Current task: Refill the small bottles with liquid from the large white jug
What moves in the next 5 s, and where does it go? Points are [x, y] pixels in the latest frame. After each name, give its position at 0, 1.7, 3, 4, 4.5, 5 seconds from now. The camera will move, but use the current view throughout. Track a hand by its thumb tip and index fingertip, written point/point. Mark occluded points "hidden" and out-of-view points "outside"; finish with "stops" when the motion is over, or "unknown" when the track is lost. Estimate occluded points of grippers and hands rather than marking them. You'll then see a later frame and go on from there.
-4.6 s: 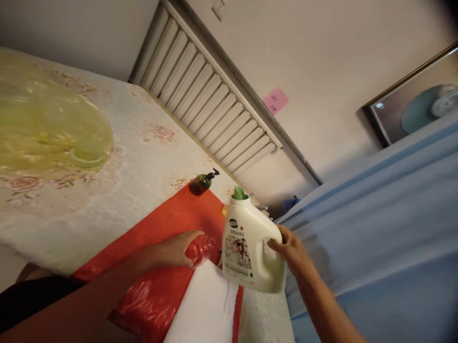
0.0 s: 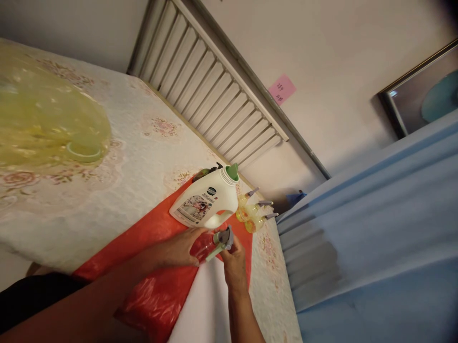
grey trigger spray head with tube: [225, 238] hidden [226, 235] [233, 233] [235, 232] [240, 242]
left hand: [199, 262]/[212, 232] [196, 259]/[212, 232] [197, 261]/[211, 233] [200, 256]/[213, 230] [201, 255]/[213, 229] [208, 258]/[218, 234]

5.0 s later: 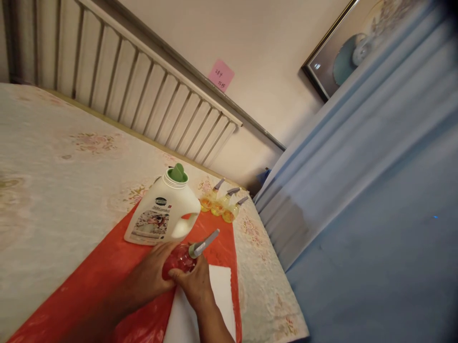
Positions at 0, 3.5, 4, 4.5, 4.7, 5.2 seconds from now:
small clear red spray bottle: [177, 263] hidden hidden [222, 222] stops
grey trigger spray head with tube: [203, 245] [241, 205] stops
dark green bottle: hidden [155, 184] [156, 184] [183, 189] [197, 192] [228, 263]
black pump head with tube: hidden [168, 175] [169, 175] [188, 175] [211, 185] [264, 252]
right hand: [172, 272]/[184, 248] [167, 181]/[167, 180] [170, 175]/[172, 172] [187, 182]/[184, 178] [208, 192]/[205, 186] [244, 250]/[241, 242]

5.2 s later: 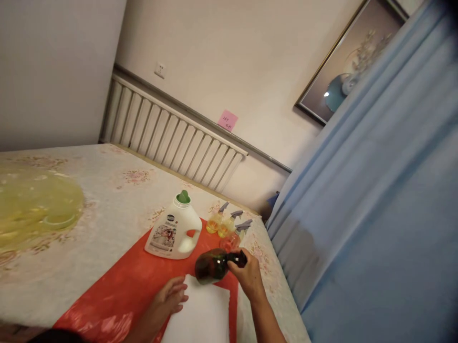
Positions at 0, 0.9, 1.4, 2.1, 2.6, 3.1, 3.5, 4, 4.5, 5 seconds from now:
dark green bottle: [211, 266] [194, 328] [192, 331] [190, 331] [189, 331] [186, 330] [183, 330] [180, 330] [177, 329] [174, 329]
black pump head with tube: [238, 258] [236, 305] [234, 306] [244, 306] [249, 306] [251, 307] [255, 307] [262, 307] [268, 309] [270, 310]
left hand: [183, 286]/[185, 279] [176, 312]/[185, 297] [173, 315]/[182, 302] [174, 315]/[185, 306] [175, 315]/[184, 306] [172, 316]/[180, 306] [166, 318]/[176, 305] [163, 317]/[175, 303] [162, 318]/[171, 302] [157, 317]/[167, 302]
right hand: [231, 261]/[229, 254] [230, 317]/[234, 301] [230, 315]/[233, 301] [238, 313]/[240, 302] [244, 311]/[244, 300] [247, 313]/[247, 300] [251, 313]/[251, 300] [258, 313]/[256, 300] [265, 313]/[261, 300] [268, 314]/[262, 301]

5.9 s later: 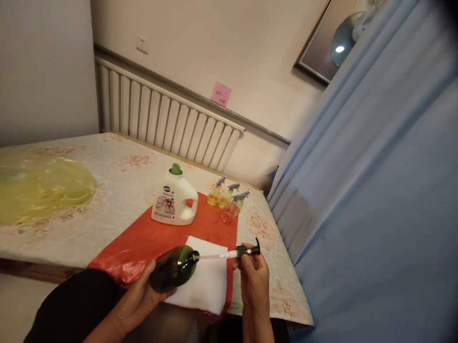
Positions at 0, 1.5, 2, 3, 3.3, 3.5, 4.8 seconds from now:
dark green bottle: [173, 269] [173, 271] [174, 271] [169, 271] [165, 268] [166, 266] [191, 253]
black pump head with tube: [248, 251] [246, 252] [247, 252] [252, 245] [244, 241] [240, 241] [224, 236]
left hand: [159, 263]/[169, 252] [159, 261]/[170, 254] [160, 264]/[170, 255] [158, 265]/[165, 255] [157, 266]/[161, 253] [161, 264]/[160, 255] [187, 247]/[189, 245]
right hand: [244, 252]/[245, 246] [241, 255]/[244, 248] [243, 255]/[246, 249] [250, 244]/[248, 244] [242, 239]/[241, 241] [237, 239]/[236, 244] [221, 235]/[222, 241]

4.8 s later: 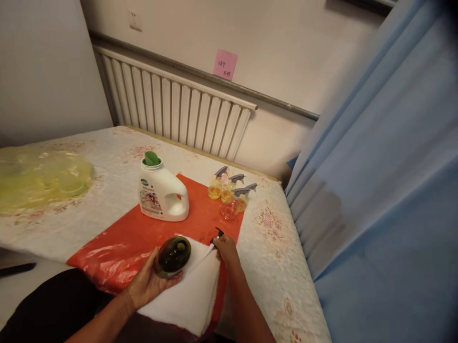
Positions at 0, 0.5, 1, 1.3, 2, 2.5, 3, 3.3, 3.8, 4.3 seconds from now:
dark green bottle: [172, 257] [173, 257] [171, 259] [164, 263] [151, 282] [152, 283] [151, 279] [150, 278] [152, 283] [152, 284]
left hand: [165, 251]/[174, 246] [164, 251]/[175, 246] [161, 253]/[173, 246] [144, 257]/[166, 248] [125, 296]/[150, 256] [133, 297]/[148, 258] [129, 289]/[148, 256] [127, 283]/[150, 252] [137, 306]/[156, 257] [145, 314]/[157, 255]
right hand: [214, 237]/[215, 243] [219, 240]/[219, 240] [193, 262]/[197, 251] [180, 262]/[188, 246] [181, 275]/[186, 263] [181, 276]/[185, 267] [178, 276]/[186, 263] [145, 301]/[165, 264] [144, 305]/[162, 268] [148, 311]/[164, 267]

